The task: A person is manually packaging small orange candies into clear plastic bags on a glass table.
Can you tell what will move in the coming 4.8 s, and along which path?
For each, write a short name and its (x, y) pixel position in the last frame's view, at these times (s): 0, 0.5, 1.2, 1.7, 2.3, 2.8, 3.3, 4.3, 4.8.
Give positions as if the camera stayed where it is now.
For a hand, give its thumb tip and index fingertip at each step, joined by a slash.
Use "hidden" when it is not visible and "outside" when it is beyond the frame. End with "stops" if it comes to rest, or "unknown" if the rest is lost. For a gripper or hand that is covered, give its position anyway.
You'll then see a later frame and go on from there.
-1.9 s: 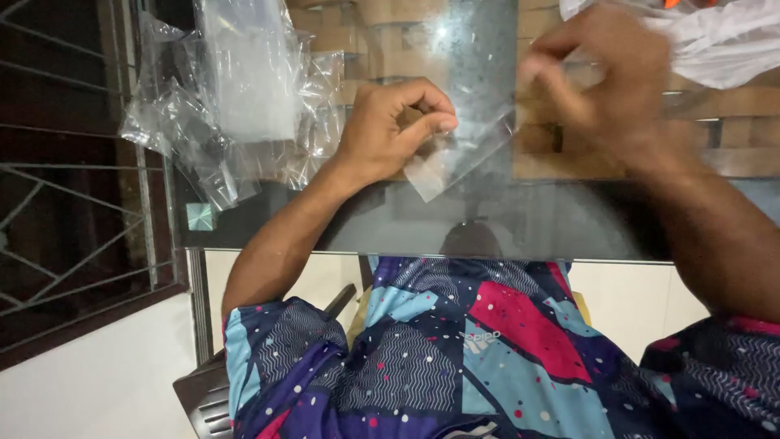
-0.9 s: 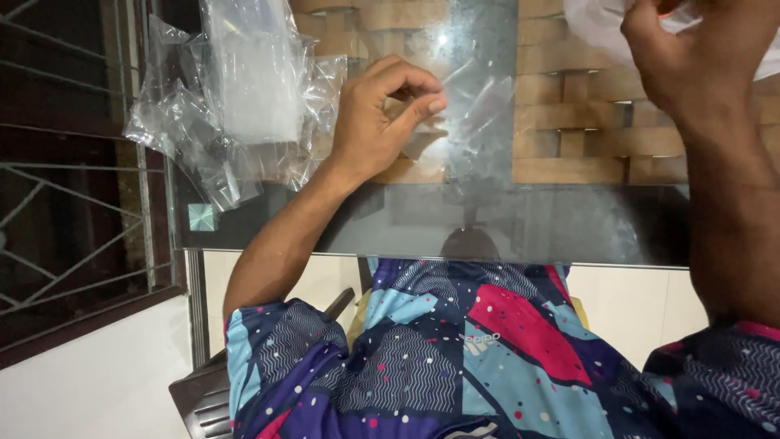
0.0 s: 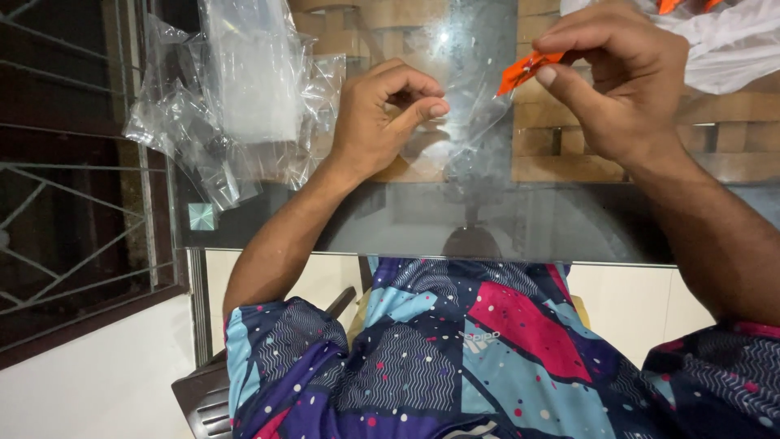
clear plastic bag: (463, 119) (463, 103) (450, 88) (419, 69) (457, 85) (461, 72) (479, 91) (461, 54) (443, 54)
orange clothespin-shaped piece: (529, 69) (500, 94) (494, 91) (515, 62) (457, 102) (471, 81) (431, 107) (425, 88) (420, 88)
left hand: (449, 104)/(439, 101) (444, 97)/(428, 79) (440, 90)/(420, 58) (454, 108)/(451, 77) (459, 110)/(451, 84) (447, 104)/(438, 59) (462, 114)/(456, 80) (427, 82)/(430, 71) (429, 84)/(429, 75)
right hand: (535, 60)/(546, 46) (506, 94)/(515, 69) (496, 92)/(500, 65) (523, 59)/(533, 36) (480, 111)/(471, 89) (496, 85)/(495, 69) (470, 136)/(450, 105) unknown

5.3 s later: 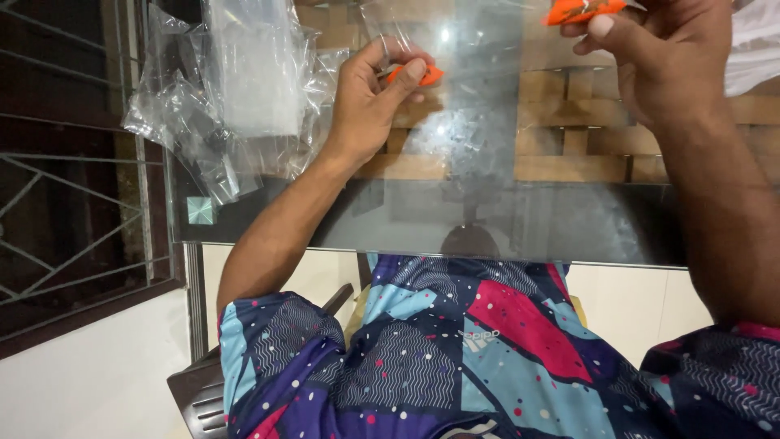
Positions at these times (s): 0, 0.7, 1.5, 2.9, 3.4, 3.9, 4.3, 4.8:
clear plastic bag: (445, 34) (466, 38) (479, 49) (493, 87) (498, 90) (496, 84) (484, 68) (484, 65)
orange clothespin-shaped piece: (413, 76) (411, 70) (423, 81) (438, 105) (437, 107) (435, 101) (429, 89) (429, 88)
orange clothespin-shaped piece: (585, 10) (576, 35) (503, 73) (440, 86) (440, 88) (436, 82) (429, 69) (431, 70)
orange clothespin-shaped piece: hidden hidden hidden hidden hidden hidden (627, 27) (558, 55)
left hand: (421, 63)/(424, 59) (417, 56)/(416, 44) (433, 69)/(432, 57) (443, 82)/(450, 71) (443, 84)/(444, 69) (443, 94)/(445, 65) (433, 79)/(431, 58) (435, 79)/(433, 58)
right hand: (588, 24)/outside (584, 39)/(599, 22) (536, 79)/(533, 68) outside/(690, 10) (680, 5)/outside outside/(694, 11) (654, 34)/outside (558, 71)/(583, 44)

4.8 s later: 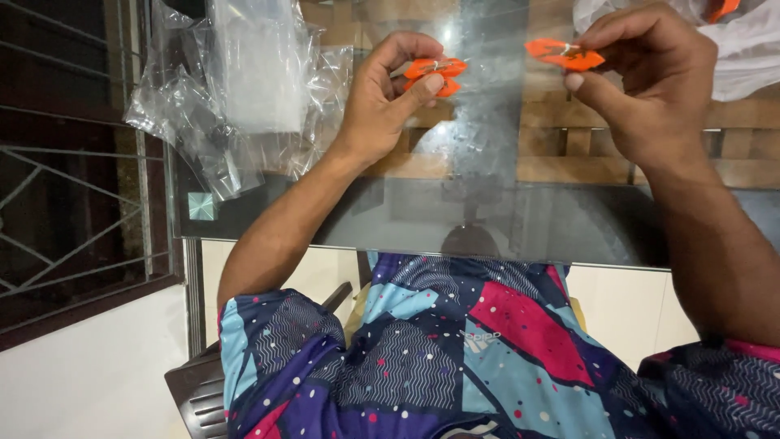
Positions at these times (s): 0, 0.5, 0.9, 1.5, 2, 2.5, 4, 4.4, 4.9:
clear plastic bag: (490, 63) (499, 63) (498, 58) (493, 58) (501, 62) (512, 76) (504, 91) (496, 84) (479, 50)
orange clothespin-shaped piece: (434, 87) (439, 88) (443, 88) (439, 82) (448, 90) (458, 102) (452, 115) (445, 109) (442, 88)
orange clothespin-shaped piece: (436, 68) (445, 69) (446, 68) (442, 62) (452, 71) (463, 85) (452, 97) (443, 92) (434, 73)
orange clothespin-shaped piece: (564, 55) (536, 70) (516, 78) (508, 78) (506, 57) (466, 68) (449, 79) (438, 74) (425, 55)
left hand: (441, 77)/(439, 56) (448, 86)/(444, 50) (440, 76)/(443, 53) (433, 71)/(438, 50) (444, 80)/(447, 57) (458, 95)/(461, 60) (460, 92)/(466, 76) (451, 82)/(456, 74) (434, 65)/(434, 49)
right hand: (564, 71)/(590, 44) (554, 70)/(567, 61) (548, 78)/(555, 61) (567, 76)/(538, 74) (560, 89)/(550, 56) (529, 123)/(503, 74) (517, 137)/(494, 86) (521, 126)/(494, 94) (546, 77)/(600, 24)

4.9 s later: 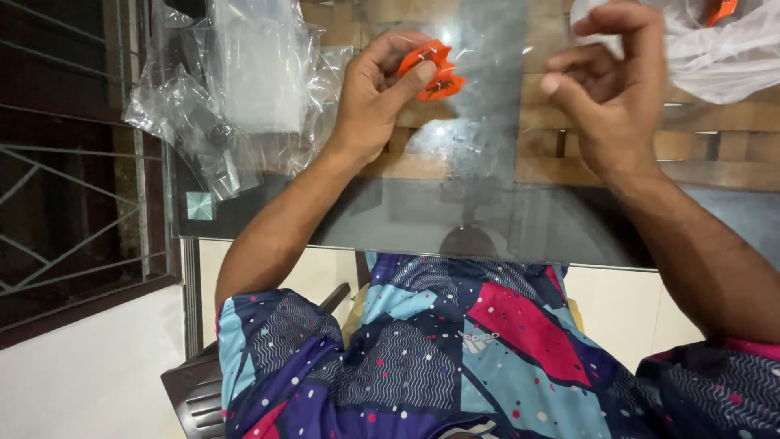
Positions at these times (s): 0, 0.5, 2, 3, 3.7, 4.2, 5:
clear plastic bag: (478, 51) (488, 70) (484, 79) (484, 81) (486, 65) (488, 100) (488, 64)
orange clothespin-shaped piece: (441, 89) (480, 119) (498, 121) (503, 114) (501, 100) (499, 113) (510, 76)
orange clothespin-shaped piece: (433, 74) (470, 106) (483, 122) (486, 114) (484, 97) (481, 112) (492, 75)
orange clothespin-shaped piece: (424, 56) (460, 95) (467, 123) (469, 113) (468, 94) (464, 109) (473, 74)
left hand: (433, 66)/(433, 51) (472, 110)/(461, 88) (468, 101)/(465, 100) (460, 91)/(440, 93) (450, 85)/(454, 80) (450, 94)/(452, 90) (466, 103)/(454, 59)
right hand: (544, 78)/(598, 26) (501, 105)/(499, 92) (500, 105)/(516, 98) (525, 90)/(523, 85) (501, 105)/(508, 76) (476, 142)/(492, 75) (489, 119)/(501, 76)

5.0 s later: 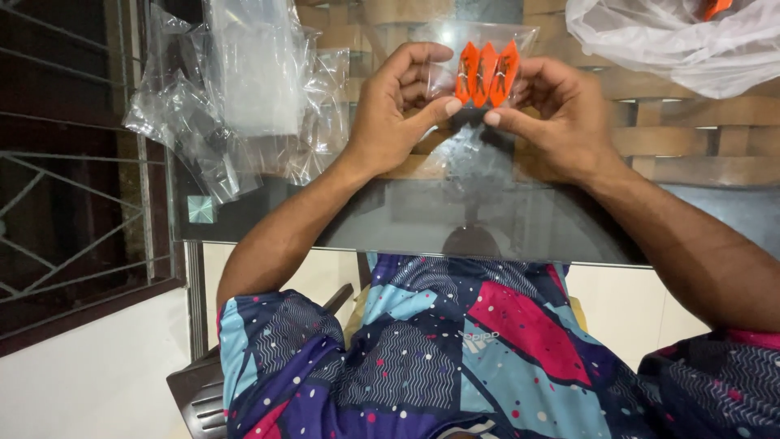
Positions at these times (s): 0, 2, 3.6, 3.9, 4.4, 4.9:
clear plastic bag: hidden hidden hidden (177, 93) (174, 88) (115, 63)
bunch of crumpled clear bags: (190, 124) (190, 124) (190, 124) (190, 124) (221, 140) (182, 128)
left hand: (461, 102)/(448, 59) (467, 139)/(471, 112) (285, 97)/(219, 36) (205, 114)/(124, 86) (202, 109)/(153, 93) (131, 88)/(68, 78)
right hand: (485, 118)/(497, 75) (590, 22)/(616, 17) (464, 43)/(466, 13) (492, 127)/(498, 94) (487, 120)/(492, 100) (488, 121)/(493, 102)

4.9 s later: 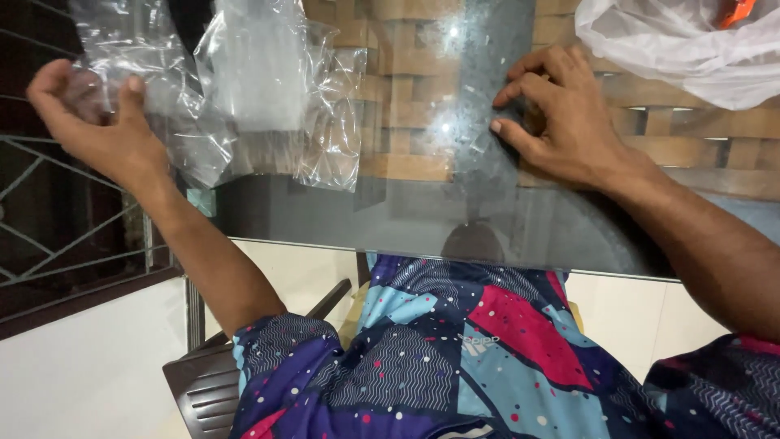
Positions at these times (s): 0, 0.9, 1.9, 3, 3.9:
clear plastic bag: (119, 51) (186, 43) (494, 48) (473, 56) (521, 34)
bunch of crumpled clear bags: (185, 122) (257, 137) (301, 67) (298, 69) (404, 84)
left hand: (135, 77)/(71, 65) (207, 53)/(162, 27) (346, 128)/(295, 62) (275, 108)/(219, 77) (476, 185)/(488, 108)
right hand: (496, 124)/(501, 104) (495, 124)/(501, 107) (569, 48)/(568, 55) (541, 67)/(547, 78) (595, 29)/(591, 53)

